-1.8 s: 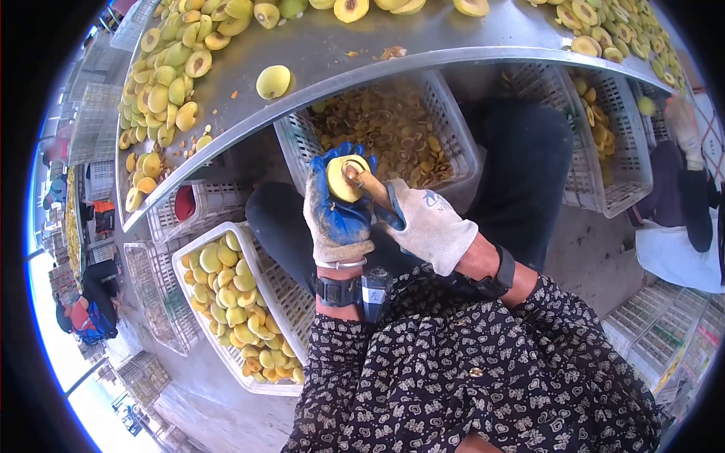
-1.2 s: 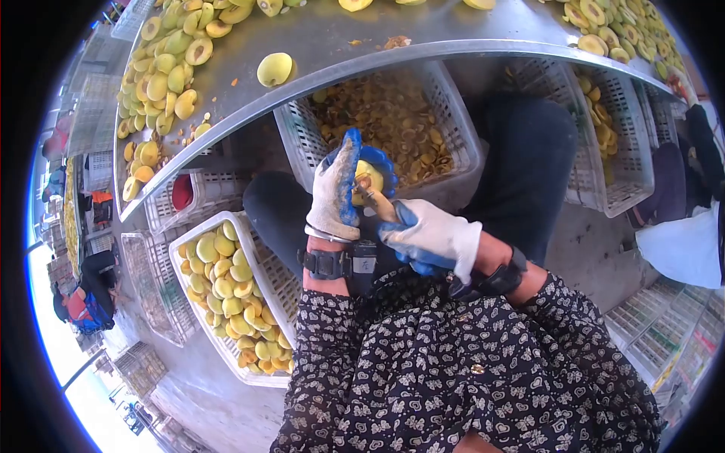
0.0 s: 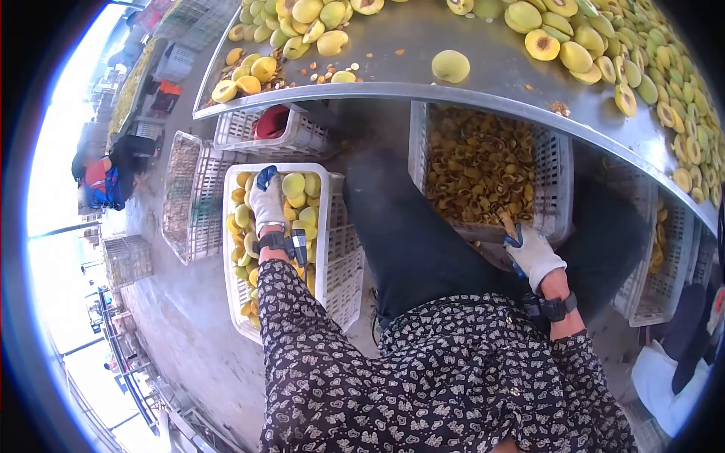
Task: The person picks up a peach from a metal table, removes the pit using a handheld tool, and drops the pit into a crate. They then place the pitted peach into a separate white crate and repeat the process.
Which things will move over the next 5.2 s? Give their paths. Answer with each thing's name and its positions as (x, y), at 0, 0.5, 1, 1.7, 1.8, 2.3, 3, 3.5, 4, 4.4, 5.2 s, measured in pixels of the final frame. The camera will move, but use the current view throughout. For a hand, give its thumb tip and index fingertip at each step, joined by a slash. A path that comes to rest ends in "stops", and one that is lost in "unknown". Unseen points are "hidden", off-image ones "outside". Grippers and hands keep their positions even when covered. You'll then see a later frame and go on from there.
wooden-handled pitting tool: (507, 224) (516, 220) (516, 227) (530, 203) (547, 200) (503, 213) (489, 231) (503, 227) (503, 233) (516, 206) (518, 217)
yellow peach half: (542, 45) (542, 45) (541, 44) (488, 160) (477, 175) (477, 192) (475, 210) (466, 200) (477, 210) (454, 175) (305, 189)
left hand: (278, 173)/(274, 170) (297, 170)/(284, 166) (553, 47)/(540, 21) (485, 118)/(514, 118) (466, 138)/(498, 137) (470, 147)/(498, 156) (504, 168)/(504, 189) (478, 163)/(494, 175) (505, 185)/(505, 191) (439, 138)/(463, 143) (279, 167)/(292, 158)
right hand: (508, 245)/(518, 235) (517, 237)/(522, 232) (521, 247)/(517, 234) (521, 224)/(523, 224) (536, 223)/(538, 223) (508, 248)/(515, 235) (484, 262)/(487, 264) (509, 249)/(503, 254) (514, 249)/(505, 267) (512, 228)/(507, 233) (516, 234)/(510, 244)

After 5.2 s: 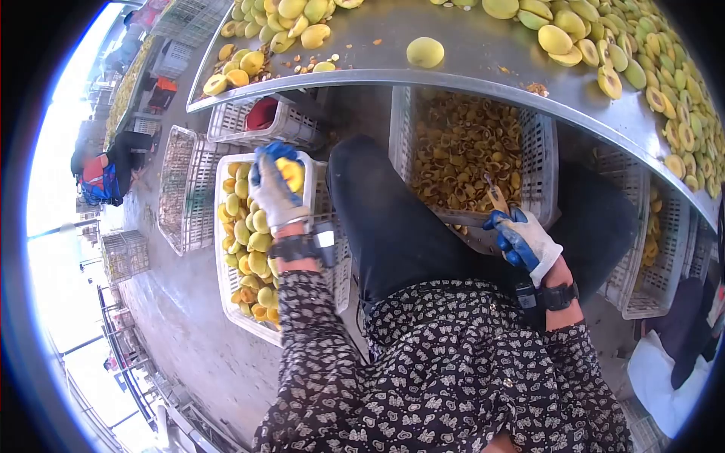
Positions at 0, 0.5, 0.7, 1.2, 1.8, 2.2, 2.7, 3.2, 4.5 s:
wooden-handled pitting tool: (497, 198) (497, 196) (496, 200) (516, 186) (460, 170) (459, 200) (458, 219) (453, 205) (499, 202)
yellow peach half: (425, 52) (425, 52) (425, 52) (397, 37) (437, 148) (454, 175) (457, 192) (455, 177) hidden
left hand: (263, 152)/(276, 145) (300, 103)/(298, 95) (398, 48)/(381, 28) (380, 27)/(409, 22) (409, 124)/(445, 113) (444, 140)/(466, 155) (455, 157)/(457, 167) (443, 136)/(451, 152) (566, 35)/(553, 25)
right hand: (495, 215)/(490, 226) (492, 214)/(494, 222) (489, 216)/(493, 228) (506, 204)/(507, 212) (460, 207)/(478, 195) (460, 234)/(468, 228) (448, 241)/(452, 244) (478, 218)/(456, 237) (503, 221)/(499, 214)

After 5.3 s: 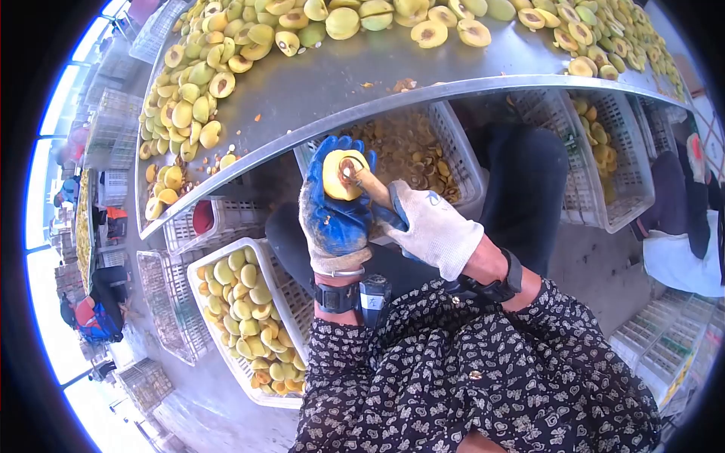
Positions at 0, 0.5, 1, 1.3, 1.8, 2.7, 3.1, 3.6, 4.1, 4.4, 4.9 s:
wooden-handled pitting tool: (372, 186) (380, 220) (378, 224) (378, 230) (378, 235) (415, 192) (419, 197) (418, 192) (425, 188) (424, 164) (378, 205)
yellow peach half: (343, 174) (362, 200) (359, 207) (364, 210) (365, 218) (259, 256) hidden hidden hidden hidden hidden
yellow peach half: (429, 34) (429, 34) (429, 34) (429, 34) (429, 34) (429, 34) (429, 34) (437, 39) (342, 96) (351, 168) (356, 180)
left hand: (363, 173)/(337, 146) (339, 170)/(362, 175) (337, 173)/(363, 178) (344, 179)/(365, 190) (347, 186)/(370, 195) (276, 242)/(247, 227) (215, 226)/(204, 217) (450, 45)/(431, 27) (324, 84)/(356, 71) (314, 153)/(345, 133) (311, 169)/(345, 149)
right hand: (379, 224)/(395, 205) (383, 252)/(394, 245) (384, 250)/(389, 254) (380, 252)/(386, 258) (386, 250)/(387, 260) (414, 214)/(416, 218) (423, 217)/(426, 217) (421, 213)/(423, 221) (425, 210)/(426, 216) (421, 204)/(432, 195) (392, 237)/(401, 220)

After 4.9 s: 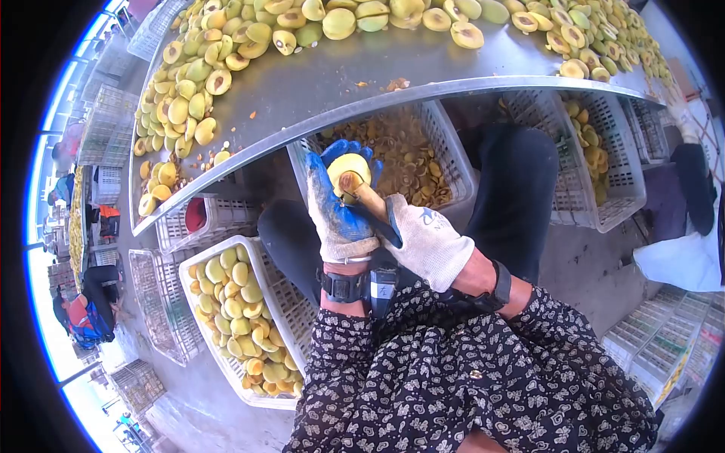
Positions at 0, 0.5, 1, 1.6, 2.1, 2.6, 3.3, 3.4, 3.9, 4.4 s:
wooden-handled pitting tool: (370, 200) (377, 209) (375, 202) (387, 212) (390, 218) (386, 191) (425, 158) (436, 149) (431, 157) (414, 152)
yellow peach half: (349, 176) (363, 186) (362, 177) (374, 196) (379, 197) (355, 175) (387, 166) stops
left hand: (306, 164)/(339, 145) (334, 157)/(362, 164) (329, 160)/(358, 155) (354, 162)/(378, 177) (367, 176)/(381, 189) (314, 169)/(339, 153) (313, 168)/(334, 159) (315, 161)/(330, 156) (398, 178)/(390, 161) (395, 177)/(385, 147)
right hand: (385, 233)/(394, 216) (388, 242)/(393, 234) (380, 231)/(393, 220) (395, 226)/(391, 245) (391, 234)/(391, 242) (407, 206)/(396, 229) (413, 166)/(415, 176) (425, 162)/(428, 171) (421, 167)/(423, 174) (411, 168)/(414, 168)

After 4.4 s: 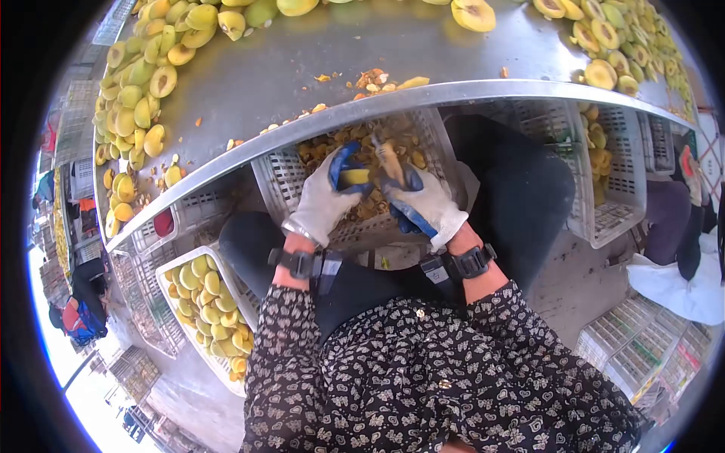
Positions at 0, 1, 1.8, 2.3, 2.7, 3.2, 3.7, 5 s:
wooden-handled pitting tool: (390, 162) (379, 195) (381, 192) (391, 180) (318, 230) (322, 248) (330, 241) (370, 223)
yellow peach half: (473, 14) (473, 14) (486, 19) (275, 62) (285, 205) (303, 225) (314, 220) (205, 321)
left hand: (366, 189)/(355, 150) (217, 368)/(206, 372) (490, 21)/outside (245, 42)/(299, 20) (226, 200)/(268, 167) (264, 204)/(292, 196) (274, 194)/(301, 192) (184, 314)/(186, 308)
right hand: (385, 184)/(389, 180) (376, 213)/(386, 212) (386, 215)/(396, 211) (387, 209)/(392, 205) (336, 272)/(347, 243) (344, 279)/(352, 265) (350, 270)/(356, 257) (379, 246)/(384, 229)

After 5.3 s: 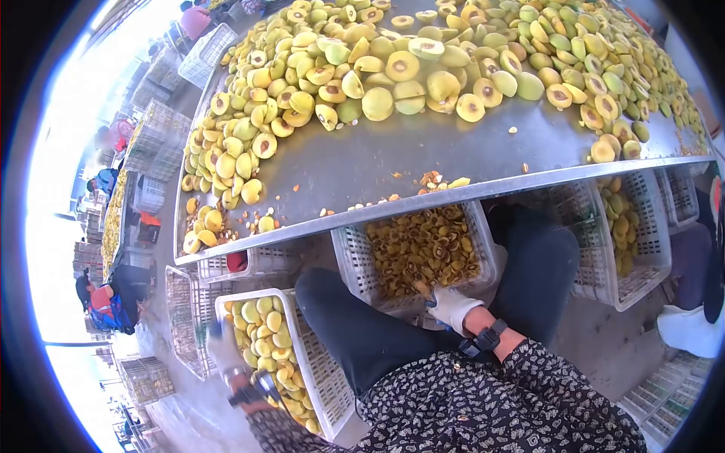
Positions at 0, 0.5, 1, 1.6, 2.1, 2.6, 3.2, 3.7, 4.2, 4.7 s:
wooden-handled pitting tool: (424, 290) (424, 281) (425, 209) (408, 284) (397, 254) (405, 290) (404, 289) (410, 306) (405, 309) (401, 316)
yellow peach half: (326, 117) (322, 110) (383, 220) (374, 272) (387, 284) (382, 278) (384, 277) (397, 286) (393, 289) (398, 292)
left hand: (227, 320)/(224, 318) (338, 111)/(322, 115) (364, 220)/(373, 202) (344, 251)/(373, 238) (360, 268)/(386, 258) (386, 275)/(383, 255) (364, 266)/(380, 248) (380, 262)/(396, 262) (376, 266)/(393, 267) (384, 266)/(401, 272)
right hand: (427, 309)/(434, 300) (429, 299)/(433, 292) (414, 234)/(412, 229) (406, 311)/(417, 299) (402, 286)/(411, 271) (408, 319)/(419, 305) (403, 317)/(417, 305) (404, 331)/(412, 332) (398, 335)/(405, 332) (402, 333)/(404, 338)

